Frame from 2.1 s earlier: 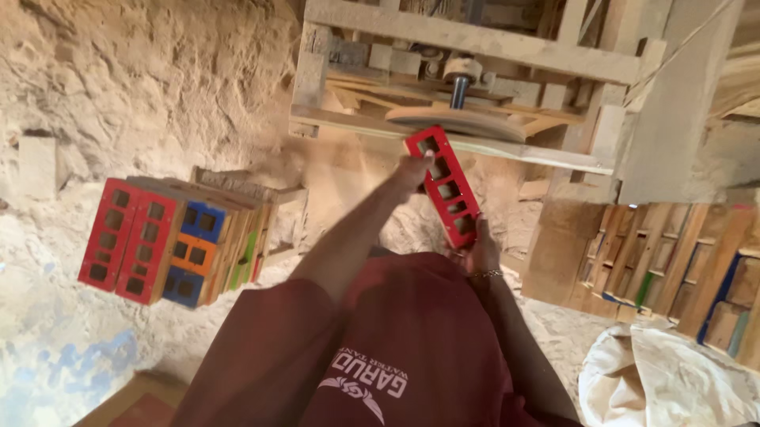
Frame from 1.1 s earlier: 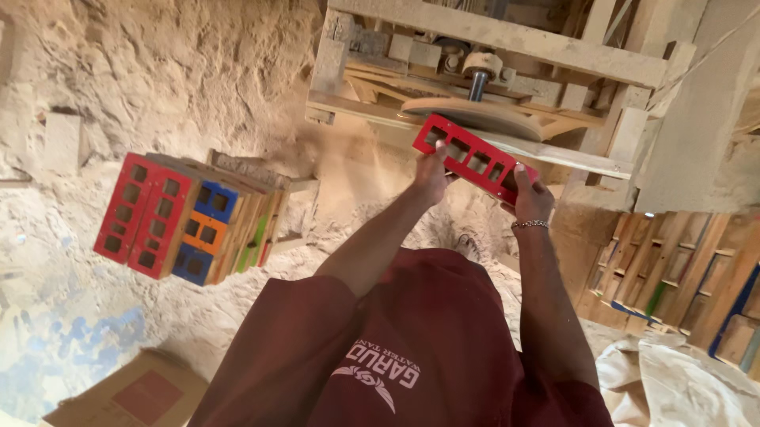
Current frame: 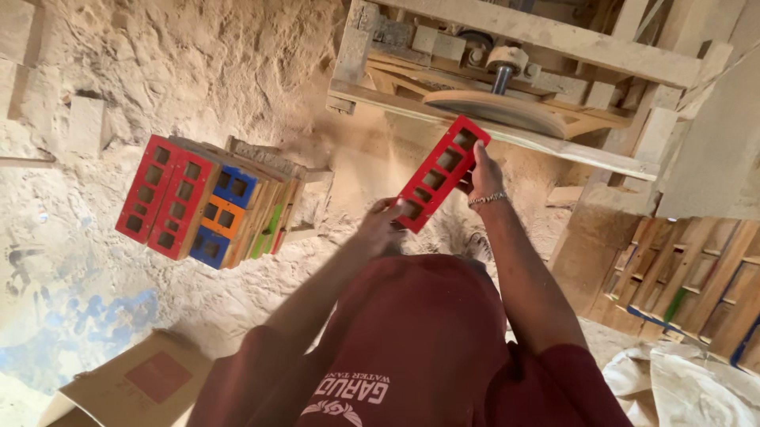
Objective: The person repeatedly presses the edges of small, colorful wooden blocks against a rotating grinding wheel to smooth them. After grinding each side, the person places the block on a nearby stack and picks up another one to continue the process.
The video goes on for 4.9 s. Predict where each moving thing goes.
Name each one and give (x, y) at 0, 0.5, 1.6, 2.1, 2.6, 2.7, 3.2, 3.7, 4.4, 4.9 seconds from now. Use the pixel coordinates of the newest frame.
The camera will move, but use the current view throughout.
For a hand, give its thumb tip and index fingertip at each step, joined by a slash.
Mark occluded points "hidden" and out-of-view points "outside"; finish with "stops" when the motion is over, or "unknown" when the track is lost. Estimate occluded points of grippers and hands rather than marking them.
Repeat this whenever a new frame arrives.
red-faced wooden block with cutouts: (441, 173) (441, 167) (482, 215) (501, 157) (470, 166) (486, 166) (475, 161) (454, 179) (449, 153) (596, 213)
left hand: (400, 205)/(400, 203) (402, 189)/(404, 191) (437, 202)/(436, 168) (466, 137)/(476, 139) (458, 134)/(465, 140) (463, 131)/(471, 133) (467, 142)/(469, 130) (417, 197)/(414, 192) (407, 167)/(412, 176) (506, 234)/(522, 227)
right hand: (481, 142)/(464, 149) (480, 134)/(465, 147) (527, 239)/(540, 223) (559, 172)/(539, 177) (509, 201)/(476, 203) (537, 189)/(514, 193) (503, 207)/(509, 200) (500, 153)/(486, 154) (495, 135)/(493, 151) (641, 223)/(617, 198)

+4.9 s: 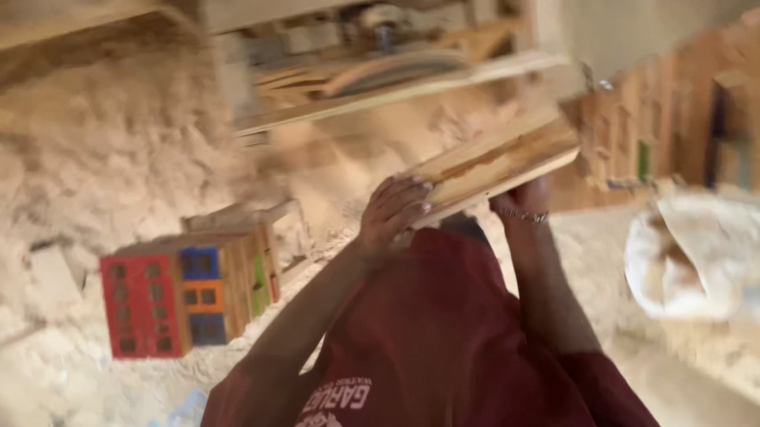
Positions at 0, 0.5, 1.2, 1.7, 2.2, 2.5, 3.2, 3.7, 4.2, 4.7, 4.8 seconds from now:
red-faced wooden block with cutouts: (489, 166) outside (423, 167) (358, 101) (421, 96) (469, 80) outside outside outside hidden hidden
left hand: (418, 223)/(422, 214) (627, 247)/(641, 252) (390, 205)/(390, 202) (326, 111)/(331, 116) (391, 107)/(397, 114) (434, 91)/(440, 101) (698, 176)/(709, 125) outside outside (318, 232)/(313, 209) (233, 273)/(207, 270)
right hand: (539, 152)/(511, 140) outside (493, 153)/(464, 153) (411, 88)/(396, 98) (479, 82)/(465, 93) (533, 71)/(514, 75) outside (724, 259)/outside (740, 254)/outside (504, 234)/(506, 220) (483, 234)/(482, 221)

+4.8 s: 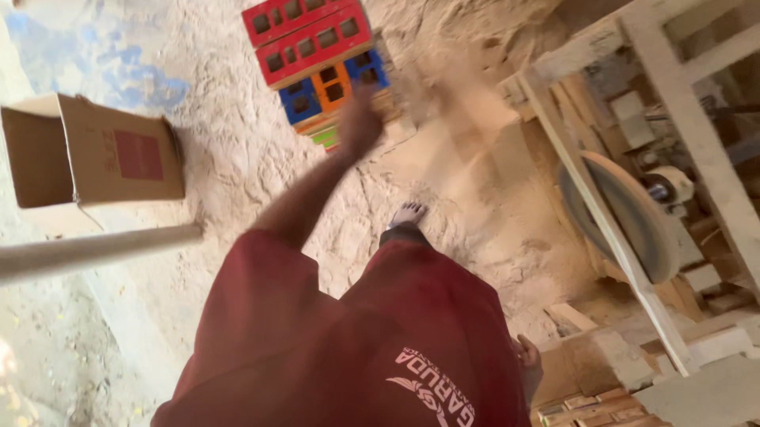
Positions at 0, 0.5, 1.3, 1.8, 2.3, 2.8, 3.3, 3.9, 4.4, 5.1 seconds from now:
red-faced wooden block with cutouts: (315, 47) (305, 43) (573, 271) (587, 186) (645, 258) (729, 379) (619, 364) (576, 240) (621, 328) (573, 245)
left hand: (380, 112)/(376, 86) (322, 72)/(304, 55) (506, 241)/(499, 245) (535, 162)/(531, 164) (568, 210)/(563, 215) (636, 303)/(634, 303) (554, 316)/(567, 296) (558, 213)/(548, 228) (603, 298)/(584, 298) (525, 212)/(528, 205)
right hand: (512, 336)/(522, 328) (505, 302)/(514, 299) (559, 307)/(566, 294) (607, 241)/(573, 228) (657, 296)/(615, 293) (740, 404)/(691, 387) (606, 333)/(624, 337) (589, 234)/(551, 234) (638, 323)/(599, 311) (598, 298)/(571, 288)

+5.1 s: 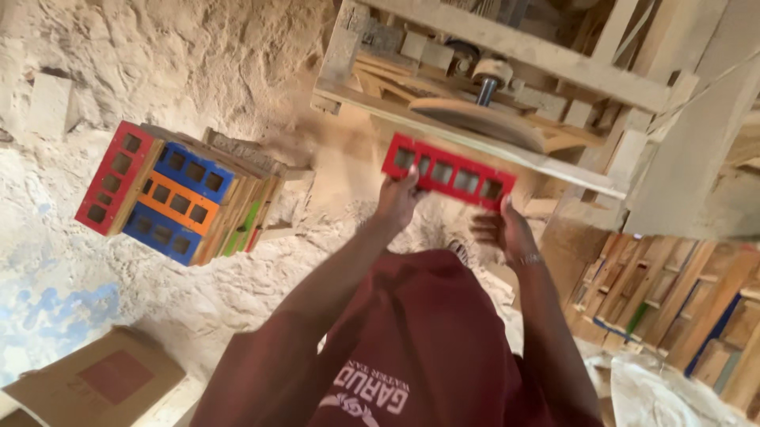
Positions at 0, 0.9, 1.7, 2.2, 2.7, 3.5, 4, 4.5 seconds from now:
red-faced wooden block with cutouts: (449, 173) (544, 165) (524, 226) (470, 188) (523, 206) (486, 181) (471, 191) (487, 192)
left hand: (415, 169)/(415, 161) (509, 162)/(504, 157) (526, 206)/(524, 197) (471, 155)/(472, 171) (523, 177)/(519, 190) (462, 164)/(467, 165) (461, 158)/(467, 172) (469, 148)/(471, 167)
right hand: (511, 193)/(492, 199) (614, 184)/(586, 196) (560, 197)/(565, 199) (497, 161)/(474, 184) (553, 183)/(524, 192) (544, 204)/(517, 209) (505, 235)/(473, 235) (519, 216)/(493, 213)

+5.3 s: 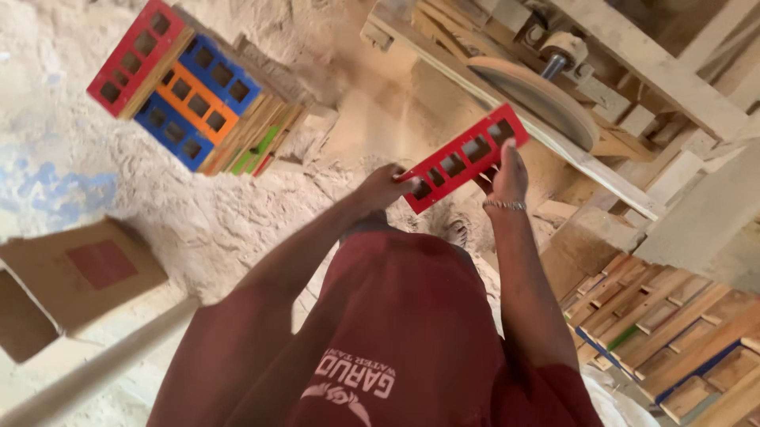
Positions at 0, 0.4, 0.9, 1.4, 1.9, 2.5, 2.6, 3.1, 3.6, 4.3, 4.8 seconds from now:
red-faced wooden block with cutouts: (463, 158) (460, 142) (443, 104) (494, 162) (481, 163) (477, 176) (478, 153) (451, 146) (457, 148) (583, 233) outside
left hand: (420, 181)/(409, 177) (421, 164)/(422, 172) (404, 84)/(400, 97) (460, 133)/(455, 129) (476, 120)/(482, 129) (485, 126)/(481, 142) (477, 126)/(473, 136) (419, 160)/(413, 160) (409, 156)/(417, 173) (483, 234)/(501, 199) outside
right hand: (512, 139)/(494, 138) (507, 111)/(487, 129) (496, 127)/(480, 128) (533, 187)/(525, 187) (507, 197)/(486, 193) (501, 206)/(479, 202) (486, 208)/(462, 208) (504, 127)/(486, 128) (503, 121)/(482, 130) (623, 268)/(623, 245) outside

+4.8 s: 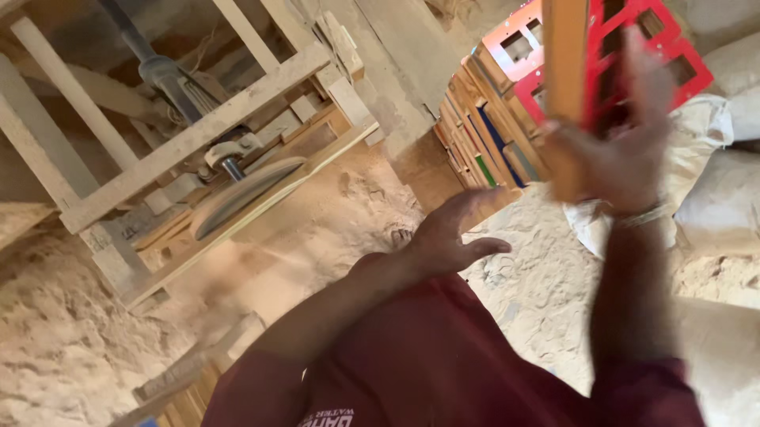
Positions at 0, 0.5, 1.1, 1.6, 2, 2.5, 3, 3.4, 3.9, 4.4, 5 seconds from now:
red-faced wooden block with cutouts: (584, 83) (554, 108) hidden hidden hidden hidden hidden hidden hidden hidden hidden
red-faced wooden block with cutouts: outside outside outside outside (173, 399) (211, 342) (163, 298) (192, 295) (292, 214) (268, 330) (209, 327)
left hand: (501, 249)/(493, 192) (318, 332)/(310, 332) outside unknown
right hand: (547, 128)/(629, 41) (476, 157)/(476, 131) (351, 298)/(342, 277) (382, 281)/(382, 265) (283, 327)/(261, 296) (310, 266)/(305, 264) (250, 229)/(258, 246) (276, 223)/(286, 244) (356, 153)/(360, 170) (323, 256)/(337, 235) (250, 255)/(254, 264)

